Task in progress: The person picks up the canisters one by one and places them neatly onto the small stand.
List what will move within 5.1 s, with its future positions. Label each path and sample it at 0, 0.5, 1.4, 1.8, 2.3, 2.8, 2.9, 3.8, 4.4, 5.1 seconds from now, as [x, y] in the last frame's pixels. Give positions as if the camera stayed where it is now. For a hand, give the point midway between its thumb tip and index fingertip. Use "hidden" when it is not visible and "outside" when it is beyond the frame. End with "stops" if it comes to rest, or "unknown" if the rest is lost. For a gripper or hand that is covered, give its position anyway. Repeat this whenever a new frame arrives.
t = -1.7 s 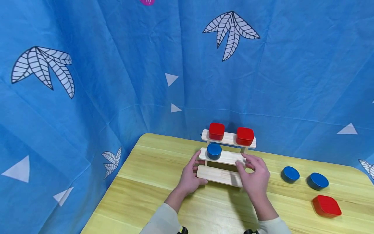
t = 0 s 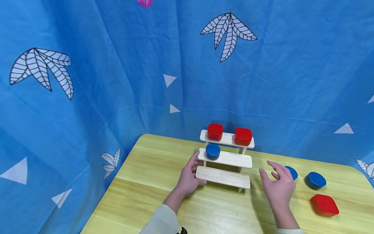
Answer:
round blue canister: [291, 173] [291, 173] [291, 173] [288, 175] [288, 174] [287, 175] [287, 175] [285, 175] [282, 170] [280, 167]
right hand: [265, 165] [274, 167] [283, 170] [284, 170] [285, 169] [283, 170] [284, 170] [281, 171] [279, 166] [277, 163]

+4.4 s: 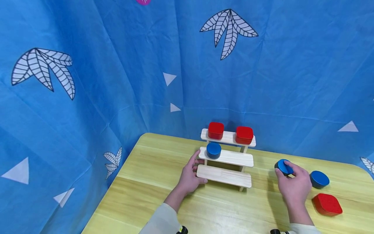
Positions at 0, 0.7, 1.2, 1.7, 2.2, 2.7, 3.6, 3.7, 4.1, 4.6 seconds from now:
round blue canister: [284, 168] [282, 165] [281, 163] [277, 162] [272, 160] [266, 160] [257, 159] [255, 159] [250, 157] [245, 155]
right hand: [282, 164] [279, 161] [278, 159] [274, 159] [269, 158] [263, 158] [254, 158] [253, 157] [247, 156] [242, 156]

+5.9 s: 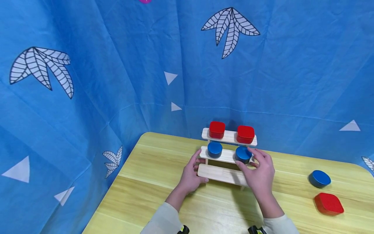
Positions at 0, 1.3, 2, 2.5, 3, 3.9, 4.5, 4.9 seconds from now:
right hand: [243, 154] [259, 160] [268, 163] [275, 168] [285, 173] [302, 180] [313, 185] [321, 192]

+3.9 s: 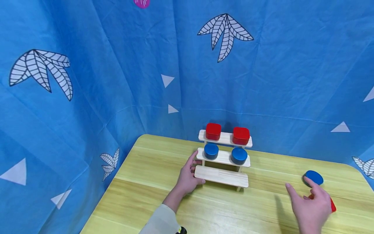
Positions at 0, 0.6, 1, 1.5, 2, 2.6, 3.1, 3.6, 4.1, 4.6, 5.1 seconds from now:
square red canister: [323, 203] [323, 203] [323, 203] [323, 203] [321, 203] [320, 202] [318, 201] [316, 199] [313, 200] [305, 198] [296, 193]
right hand: [296, 180] [306, 184] [315, 191] [319, 198] [320, 202] [318, 200] [315, 199] [312, 197] [309, 197] [302, 193] [293, 188]

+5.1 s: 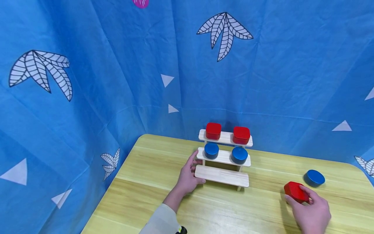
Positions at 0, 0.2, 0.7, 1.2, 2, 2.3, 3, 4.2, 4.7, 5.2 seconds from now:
square red canister: [296, 192] [292, 191] [283, 188] [273, 185] [262, 182] [259, 182] [250, 181] [237, 178] [232, 176] [228, 175]
right hand: [294, 188] [290, 187] [280, 186] [271, 184] [260, 182] [258, 181] [249, 180] [236, 178] [231, 177] [227, 177]

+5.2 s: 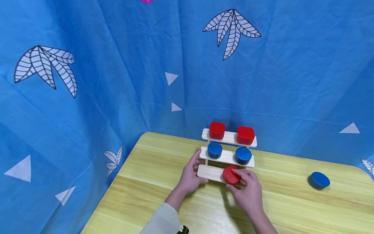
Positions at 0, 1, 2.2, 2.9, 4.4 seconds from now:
square red canister: [231, 175] [222, 173] [215, 171] [212, 170] [212, 170]
right hand: [230, 177] [221, 175] [215, 173] [213, 172] [227, 175]

